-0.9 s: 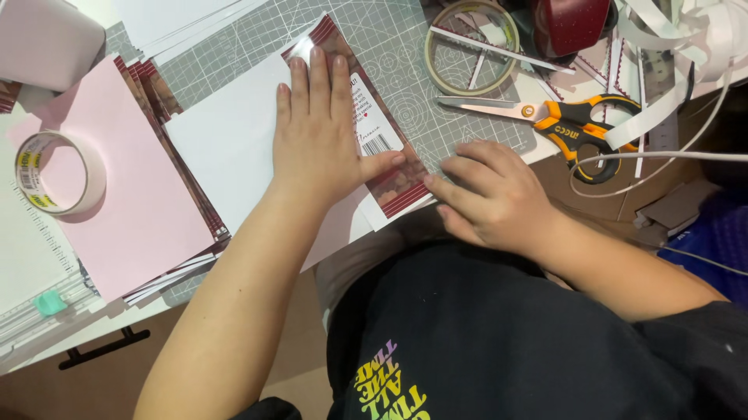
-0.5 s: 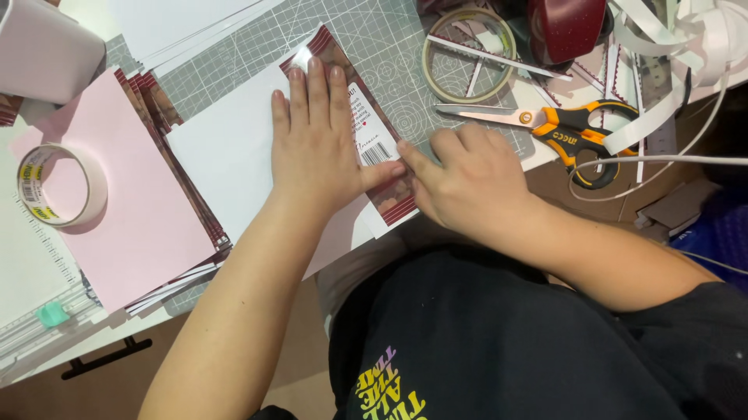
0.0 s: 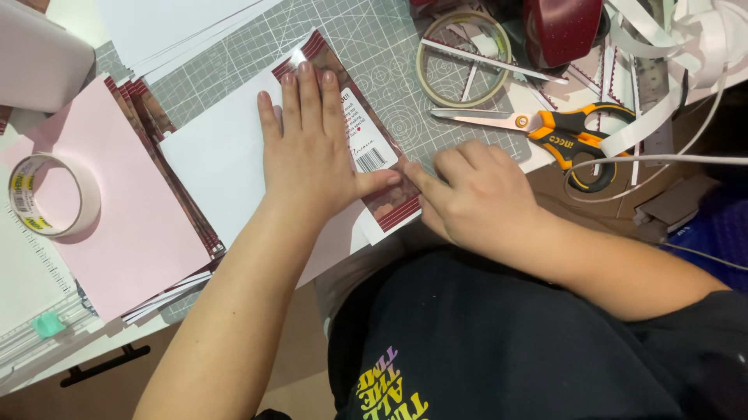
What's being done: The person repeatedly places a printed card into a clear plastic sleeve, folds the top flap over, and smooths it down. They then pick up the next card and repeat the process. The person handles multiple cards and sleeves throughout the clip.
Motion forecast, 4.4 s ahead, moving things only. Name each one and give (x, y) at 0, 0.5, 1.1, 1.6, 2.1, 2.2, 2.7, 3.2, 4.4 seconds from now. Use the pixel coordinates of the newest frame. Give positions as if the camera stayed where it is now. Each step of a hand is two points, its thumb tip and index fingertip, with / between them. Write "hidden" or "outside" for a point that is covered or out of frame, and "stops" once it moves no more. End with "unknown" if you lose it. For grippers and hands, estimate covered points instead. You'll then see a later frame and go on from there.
left hand: (399, 178)/(326, 73) (378, 154)/(326, 75) (374, 150)/(325, 75) (340, 129)/(319, 72) (345, 126)/(331, 65) (342, 117)/(332, 58) (338, 90)/(323, 35) (313, 94)/(289, 24) (401, 152)/(328, 45)
right hand: (422, 190)/(407, 165) (382, 129)/(358, 93) (354, 58)/(340, 42) (360, 168)/(355, 128) (358, 170)/(357, 127) (358, 171)/(357, 128) (362, 156)/(357, 124) (338, 78)/(328, 39) (442, 216)/(426, 201)

